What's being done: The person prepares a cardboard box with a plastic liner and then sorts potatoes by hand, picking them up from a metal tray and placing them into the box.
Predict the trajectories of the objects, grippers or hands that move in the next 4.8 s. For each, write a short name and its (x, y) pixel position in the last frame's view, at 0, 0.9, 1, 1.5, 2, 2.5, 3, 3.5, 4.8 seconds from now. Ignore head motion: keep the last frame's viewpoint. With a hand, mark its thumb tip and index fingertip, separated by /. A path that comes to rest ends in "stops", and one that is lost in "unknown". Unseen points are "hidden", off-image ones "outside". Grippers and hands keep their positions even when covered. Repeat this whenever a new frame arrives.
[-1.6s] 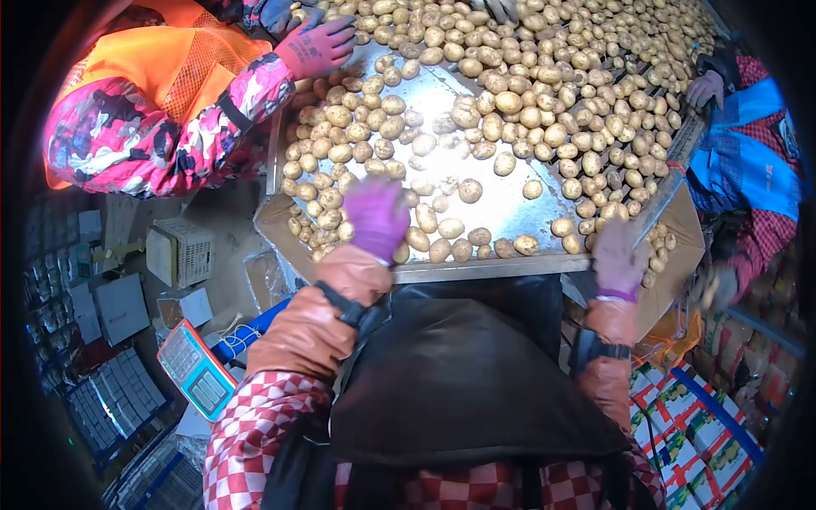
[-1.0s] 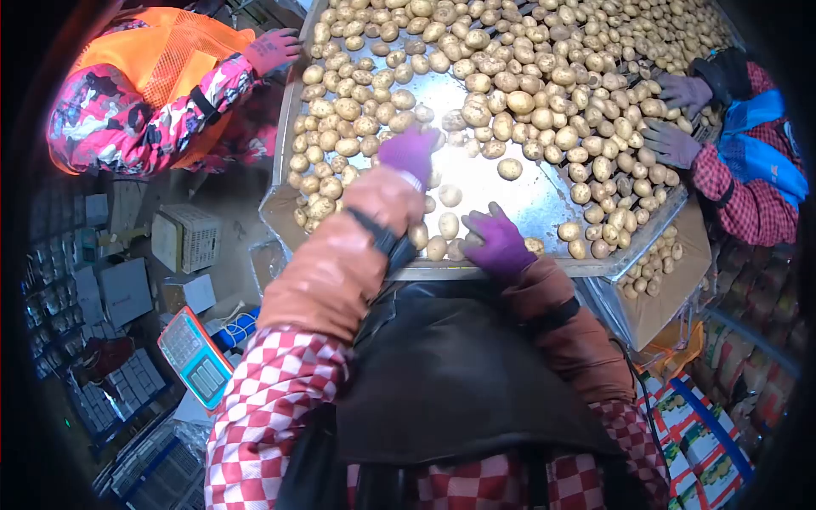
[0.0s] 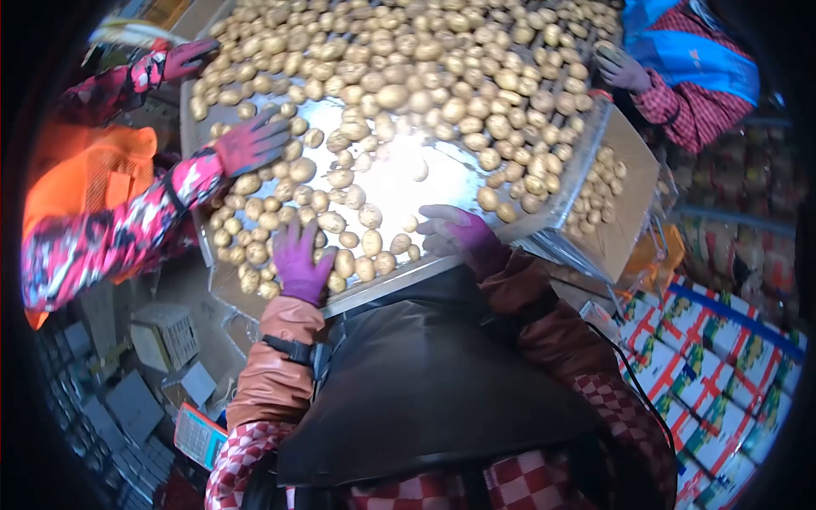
large yellow potato: hidden hidden hidden hidden hidden hidden (286, 204) (477, 239) hidden
left hand: (331, 250)/(314, 221) (335, 249)/(318, 222) (342, 244)/(328, 222) (265, 243)/(252, 232) (245, 197)/(245, 187) (294, 220)/(281, 192) (306, 219)/(286, 191) (484, 268)/(489, 212) (376, 244)/(372, 217)
right hand: (441, 229)/(428, 213) (631, 210)/(630, 197) (638, 191)/(627, 179) (445, 201)/(452, 173) (429, 216)/(428, 192) (397, 234)/(390, 210) (414, 231)/(399, 214) (553, 213)/(525, 201) (388, 242)/(397, 200)

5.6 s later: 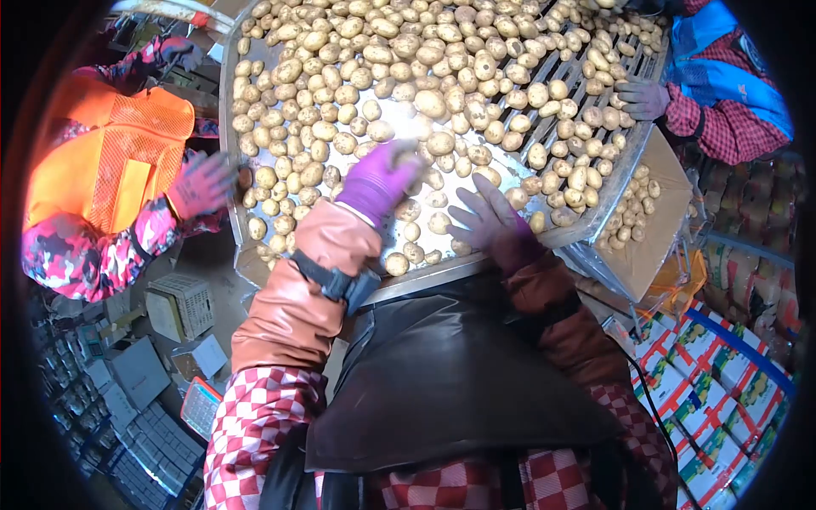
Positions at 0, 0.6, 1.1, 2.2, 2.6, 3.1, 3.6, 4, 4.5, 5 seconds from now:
round yellow potato: hidden (404, 110) (472, 255) hidden hidden hidden hidden hidden hidden hidden
oval yellow potato: hidden (487, 181) (477, 223) hidden hidden hidden hidden hidden hidden hidden
left hand: (422, 161)/(412, 135) (426, 133)/(412, 95) (468, 239)/(454, 202) (328, 278)/(330, 259) (336, 267)/(334, 249) (353, 265)/(344, 237) (344, 259)/(333, 234) (333, 177)/(329, 167) (395, 195)/(391, 180) (341, 222)/(329, 205)
right hand: (478, 208)/(467, 181) (509, 187)/(490, 172) (497, 208)/(461, 207) (429, 186)/(421, 159) (421, 270)/(425, 260) (429, 259)/(423, 243) (478, 160)/(465, 137) (410, 255)/(387, 246) (445, 228)/(431, 205) (457, 181)/(456, 176)

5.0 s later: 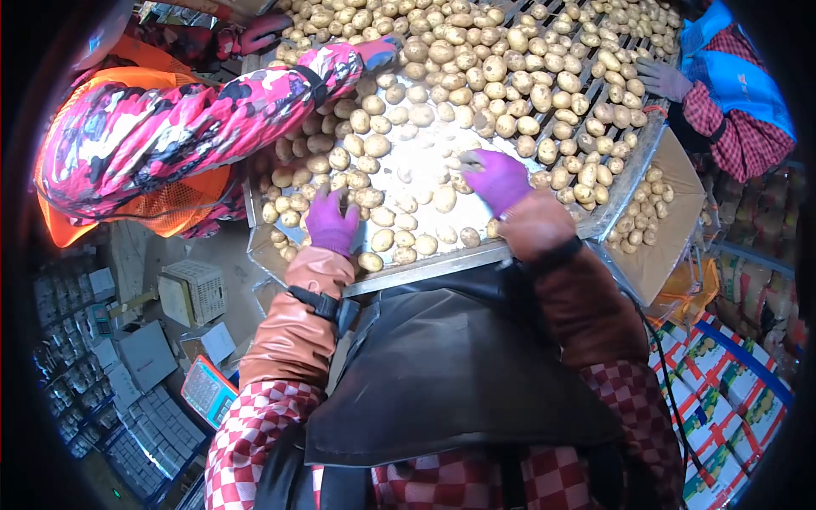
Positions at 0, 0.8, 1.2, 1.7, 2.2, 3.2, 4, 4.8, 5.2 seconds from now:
cardboard box with plastic liner: (270, 249) (270, 249) (270, 249) (270, 249) (270, 249) (305, 273) (324, 275) (338, 266) (332, 270)
left hand: (355, 206)/(345, 189) (400, 200)/(396, 166) (405, 207)/(397, 179) (360, 252)/(345, 229) (348, 274)/(334, 255) (324, 298)/(312, 300) (320, 310)/(317, 314) (340, 283)/(330, 286) (318, 289)/(317, 284)
right hand: (466, 169)/(466, 165) (583, 258)/(565, 250) (620, 361)/(621, 358) (560, 227)/(553, 212) (395, 283)/(386, 275) (419, 314)/(418, 305) (398, 271)/(411, 259) (405, 278)/(413, 262) (414, 279)/(420, 262)

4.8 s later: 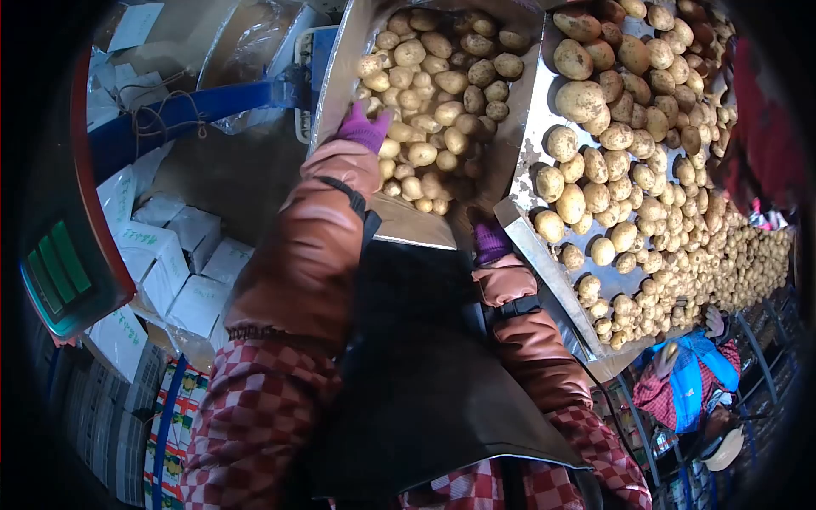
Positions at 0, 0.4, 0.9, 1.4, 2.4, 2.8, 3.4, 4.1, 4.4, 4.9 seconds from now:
cardboard box with plastic liner: (433, 115) (431, 113) (429, 118) (432, 130) (354, 105) (376, 110) (399, 87) (412, 103) (422, 136) (411, 105)
long potato: hidden hidden (435, 92) (471, 292) hidden hidden hidden hidden hidden hidden
left hand: (394, 122)/(370, 104) (403, 117)/(399, 104) (442, 110)/(437, 73) (414, 245)/(416, 207) (280, 144)/(273, 140) (294, 143)/(285, 142) (435, 122)/(434, 104) (346, 84)/(302, 48) (355, 104)/(330, 67) (449, 71)/(445, 36)
right hand: (482, 226)/(499, 220) (487, 237)/(505, 228) (489, 252)/(506, 239) (472, 271)/(454, 243) (435, 197)/(455, 189) (448, 204)/(468, 208) (464, 206)/(481, 214) (440, 240)/(455, 234) (447, 256)/(459, 247) (464, 287)/(470, 275)

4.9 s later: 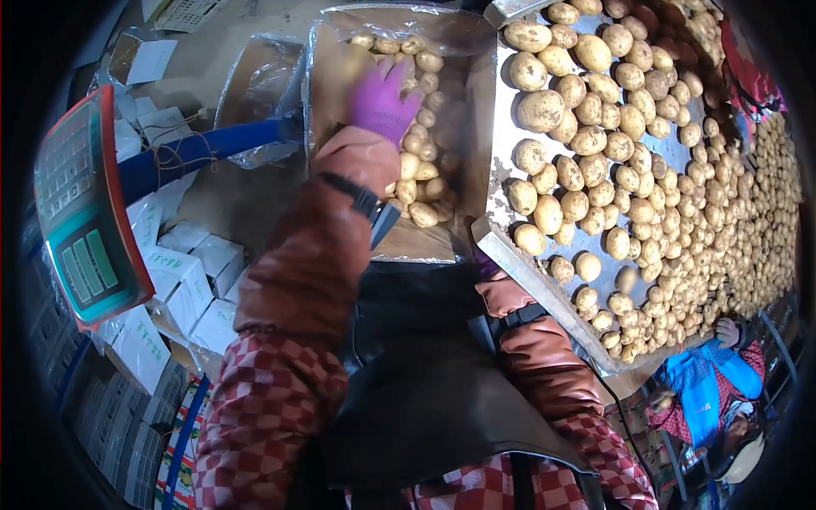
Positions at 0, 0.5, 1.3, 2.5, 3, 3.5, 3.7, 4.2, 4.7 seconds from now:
oblong pale potato: hidden hidden hidden hidden hidden hidden hidden (426, 262) (446, 338)
oval pale potato: hidden hidden hidden hidden hidden (406, 176) (407, 174) (421, 222) (445, 302)
left hand: (425, 104)/(417, 72) (412, 202)/(438, 163) (377, 235)/(380, 207) (321, 190)/(308, 182) (388, 132)/(392, 116) (377, 129)/(380, 111) (356, 194)/(355, 175) (371, 165)/(374, 143) (421, 157)/(442, 136)
right hand: (466, 308)/(471, 296) (493, 315)/(493, 304) (480, 257)/(489, 255) (474, 219)/(487, 209) (485, 292)/(487, 274) (404, 227)/(408, 199) (395, 209)/(394, 185) (422, 225)/(421, 207) (461, 307)/(442, 274)

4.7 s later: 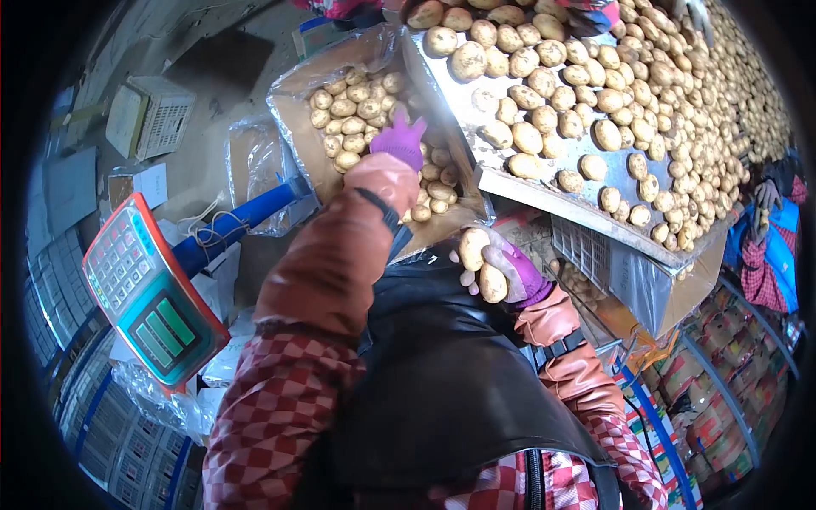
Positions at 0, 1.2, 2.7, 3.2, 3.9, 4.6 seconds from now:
oblong pale potato: (492, 282) (578, 284) hidden hidden hidden hidden
oval pale potato: (473, 247) (579, 248) (690, 333) (687, 356) (708, 316) hidden
brownish potato: hidden hidden (683, 273) (685, 261) (680, 231) (682, 250)
left hand: (410, 152)/(418, 128) (375, 169)/(376, 141) (682, 286)/(683, 259) (687, 278)/(682, 244) (682, 250)/(682, 211) (674, 250)/(685, 214)
right hand: (489, 246)/(465, 230) (599, 246)/(563, 225) (701, 323)/(700, 317) (695, 355)/(693, 341) (711, 319)/(718, 305) (702, 271)/(699, 254)

